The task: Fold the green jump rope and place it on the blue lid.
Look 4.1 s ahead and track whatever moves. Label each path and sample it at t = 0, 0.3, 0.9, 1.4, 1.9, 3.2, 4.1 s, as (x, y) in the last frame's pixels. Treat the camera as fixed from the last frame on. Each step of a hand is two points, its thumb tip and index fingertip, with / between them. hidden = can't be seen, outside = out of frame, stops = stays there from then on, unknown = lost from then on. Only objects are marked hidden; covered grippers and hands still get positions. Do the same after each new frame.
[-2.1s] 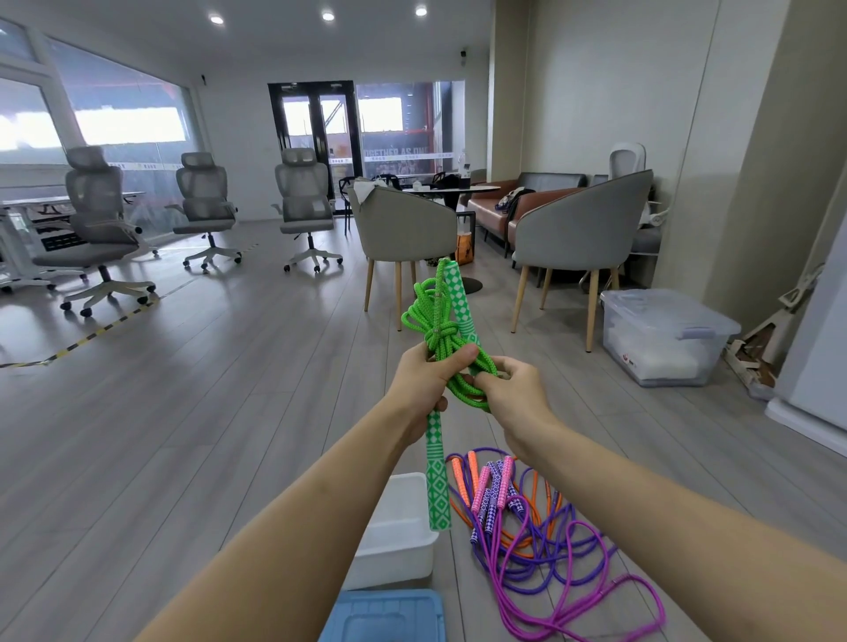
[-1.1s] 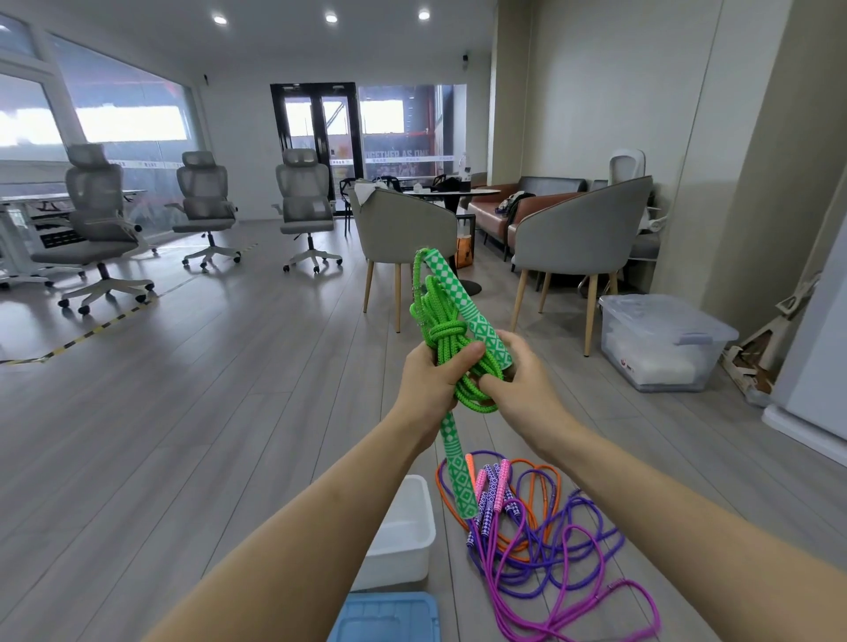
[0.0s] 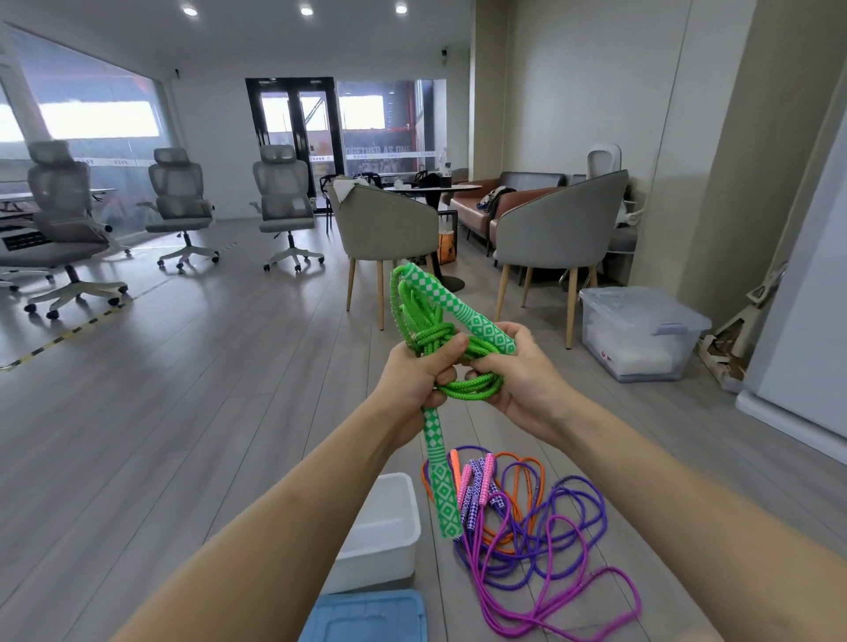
left hand: (465, 340)/(466, 341) (465, 344)/(465, 342) (473, 353)/(471, 358) (462, 344)/(457, 348) (463, 332)/(459, 346) (451, 315)/(459, 345) (456, 330)/(468, 361)
right hand: (472, 368)/(478, 331) (470, 366)/(473, 334) (458, 377)/(468, 359) (449, 376)/(444, 377) (451, 376)/(441, 378) (453, 368)/(454, 369) (465, 397)/(459, 346)

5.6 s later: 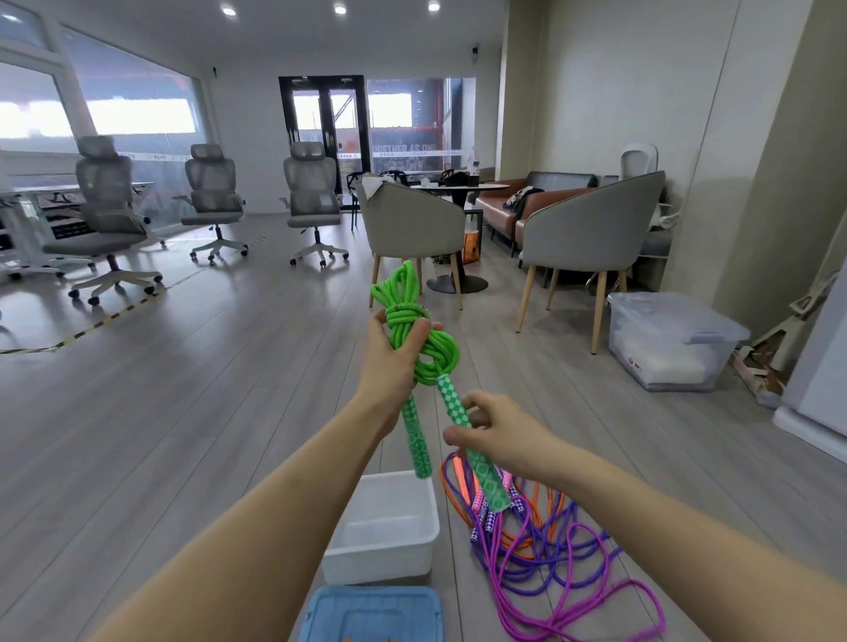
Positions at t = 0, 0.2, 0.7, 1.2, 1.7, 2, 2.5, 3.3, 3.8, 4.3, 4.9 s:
green jump rope: (413, 332) (423, 339) (425, 364) (461, 378) (469, 367) (482, 378) (507, 376) (506, 399) (505, 402) (468, 387) (390, 477)
left hand: (425, 320)/(409, 314) (436, 324)/(428, 323) (433, 349)/(423, 348) (477, 378)/(464, 340) (486, 365)/(486, 334) (502, 366)/(502, 376) (513, 334)/(514, 366) (510, 372)/(523, 375) (506, 379)/(512, 395) (457, 357)/(490, 376) (387, 441)/(422, 468)
right hand: (442, 430)/(450, 418) (440, 424)/(435, 401) (450, 462)/(445, 433) (475, 343)/(471, 343) (465, 338)/(461, 337) (486, 327)/(480, 349) (510, 320)/(496, 336) (504, 327)/(521, 352) (489, 326)/(499, 358) (508, 293)/(478, 330) (375, 391)/(371, 380)

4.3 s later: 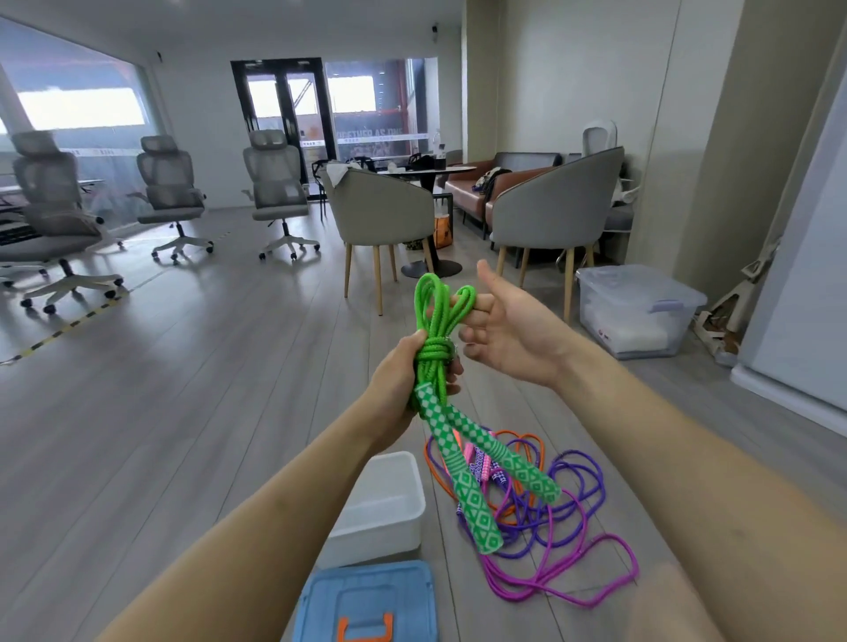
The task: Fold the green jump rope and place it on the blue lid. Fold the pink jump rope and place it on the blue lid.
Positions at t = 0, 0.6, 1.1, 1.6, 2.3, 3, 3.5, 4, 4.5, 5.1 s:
green jump rope: (435, 361) (366, 453) (284, 473) (273, 477) (308, 626) outside (313, 620) (323, 630) (330, 618) (330, 618)
left hand: (426, 335)/(459, 351) (362, 421)/(399, 444) (286, 448)/(311, 457) (271, 446)/(295, 456) outside/(310, 635) outside (311, 635)/(305, 620) outside/(312, 623) (416, 548)/(416, 539) (433, 542)/(436, 542)
right hand: (470, 269)/(444, 308) (347, 374)/(343, 364) (269, 390)/(270, 397) (268, 381)/(269, 396) (302, 595)/(314, 592) (328, 627)/(339, 629) (333, 591)/(339, 591) (346, 621)/(342, 612) (467, 553)/(457, 549) (470, 544)/(478, 538)

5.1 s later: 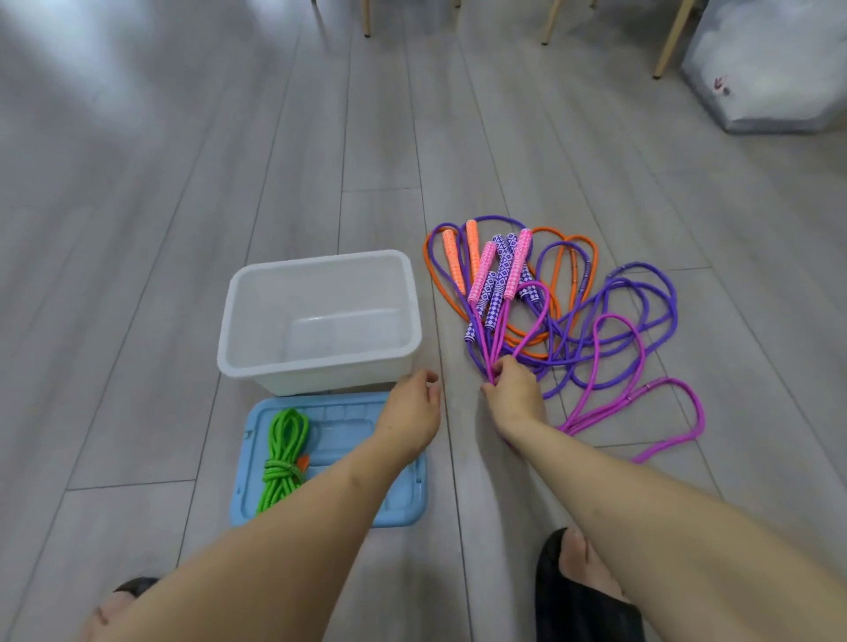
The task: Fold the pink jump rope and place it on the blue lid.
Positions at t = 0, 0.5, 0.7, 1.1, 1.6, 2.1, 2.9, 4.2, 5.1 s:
pink jump rope: (569, 384) (565, 372) (628, 415) hidden outside hidden hidden hidden hidden
left hand: (431, 385)/(434, 381) (466, 303)/(463, 292) (493, 145)/(477, 109) unknown
right hand: (482, 383)/(493, 375) (585, 204)/(575, 208) outside/(627, 22) unknown

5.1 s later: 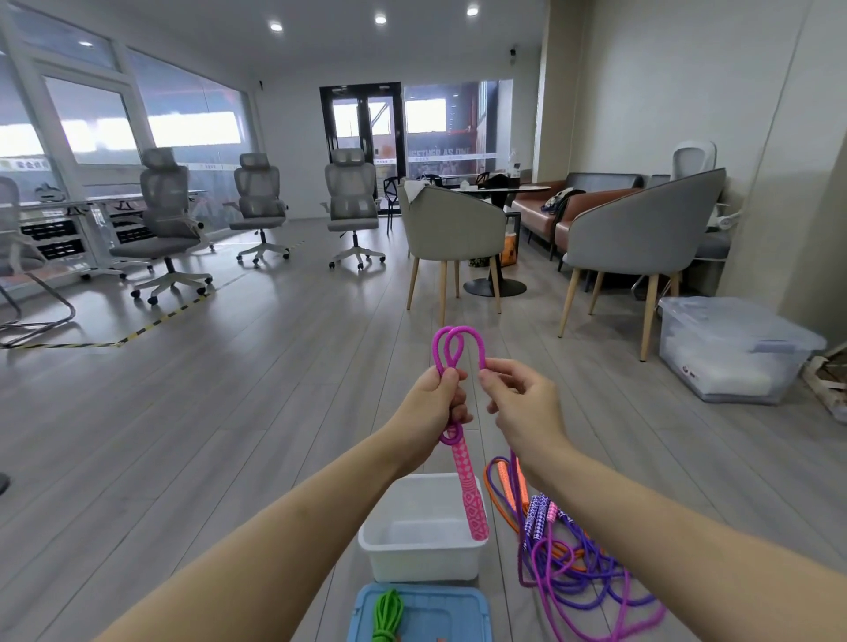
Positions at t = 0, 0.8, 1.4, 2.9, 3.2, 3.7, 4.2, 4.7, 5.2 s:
pink jump rope: (451, 388) (438, 381) (423, 380) (440, 396) (459, 390) (435, 382) (389, 367) (444, 406) (437, 419)
left hand: (453, 371)/(470, 381) (431, 356)/(447, 368) (426, 349)/(439, 365) (449, 373)/(456, 390) (458, 370)/(474, 384) (428, 358)/(447, 366) (393, 334)/(402, 349) (457, 378)/(469, 405) (474, 409)/(458, 426)
right hand: (483, 371)/(481, 365) (454, 398)/(452, 393) (470, 413)/(466, 412) (500, 383)/(491, 378) (473, 382)/(476, 380) (452, 412)/(445, 412) (480, 417)/(480, 426) (460, 391)/(471, 391) (487, 404)/(510, 409)

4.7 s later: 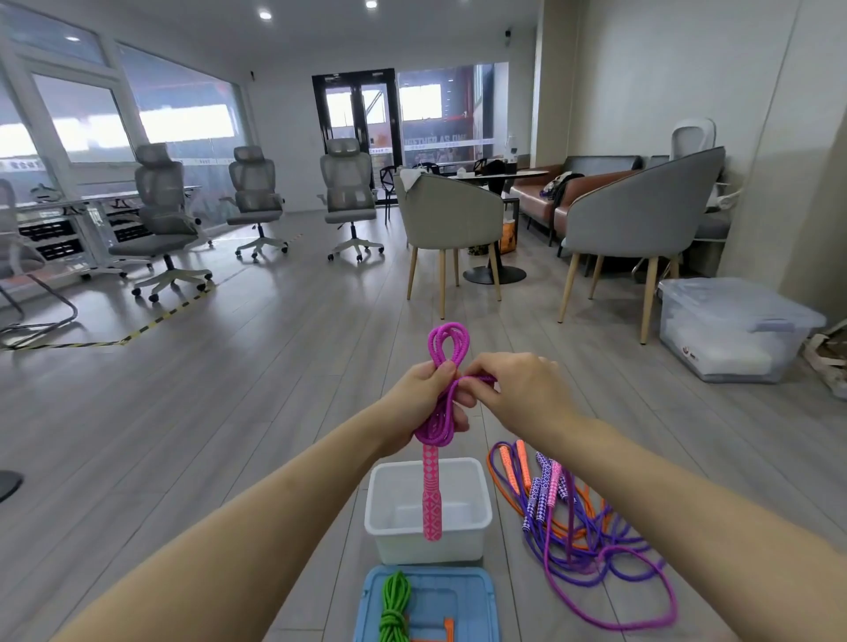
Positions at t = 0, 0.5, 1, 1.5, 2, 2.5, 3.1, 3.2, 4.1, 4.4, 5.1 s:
pink jump rope: (442, 390) (436, 403) (406, 356) (407, 354) (413, 356) (430, 366) (444, 373) (447, 374) (382, 351) (433, 385) (426, 381)
left hand: (455, 363)/(468, 389) (472, 392)/(456, 409) (423, 328)/(420, 351) (425, 325)/(425, 347) (429, 328)/(433, 346) (450, 340)/(454, 352) (459, 346)/(467, 370) (461, 348)/(473, 363) (385, 311)/(392, 335) (447, 352)/(453, 372) (454, 360)/(440, 379)
right hand: (458, 375)/(469, 376) (484, 387)/(507, 391) (503, 378)/(509, 393) (487, 426)/(486, 402) (499, 380)/(497, 409) (487, 356)/(476, 342) (471, 357)/(452, 354) (469, 361)/(456, 359) (484, 403)/(485, 415) (466, 376)/(468, 380) (530, 353)/(534, 372)

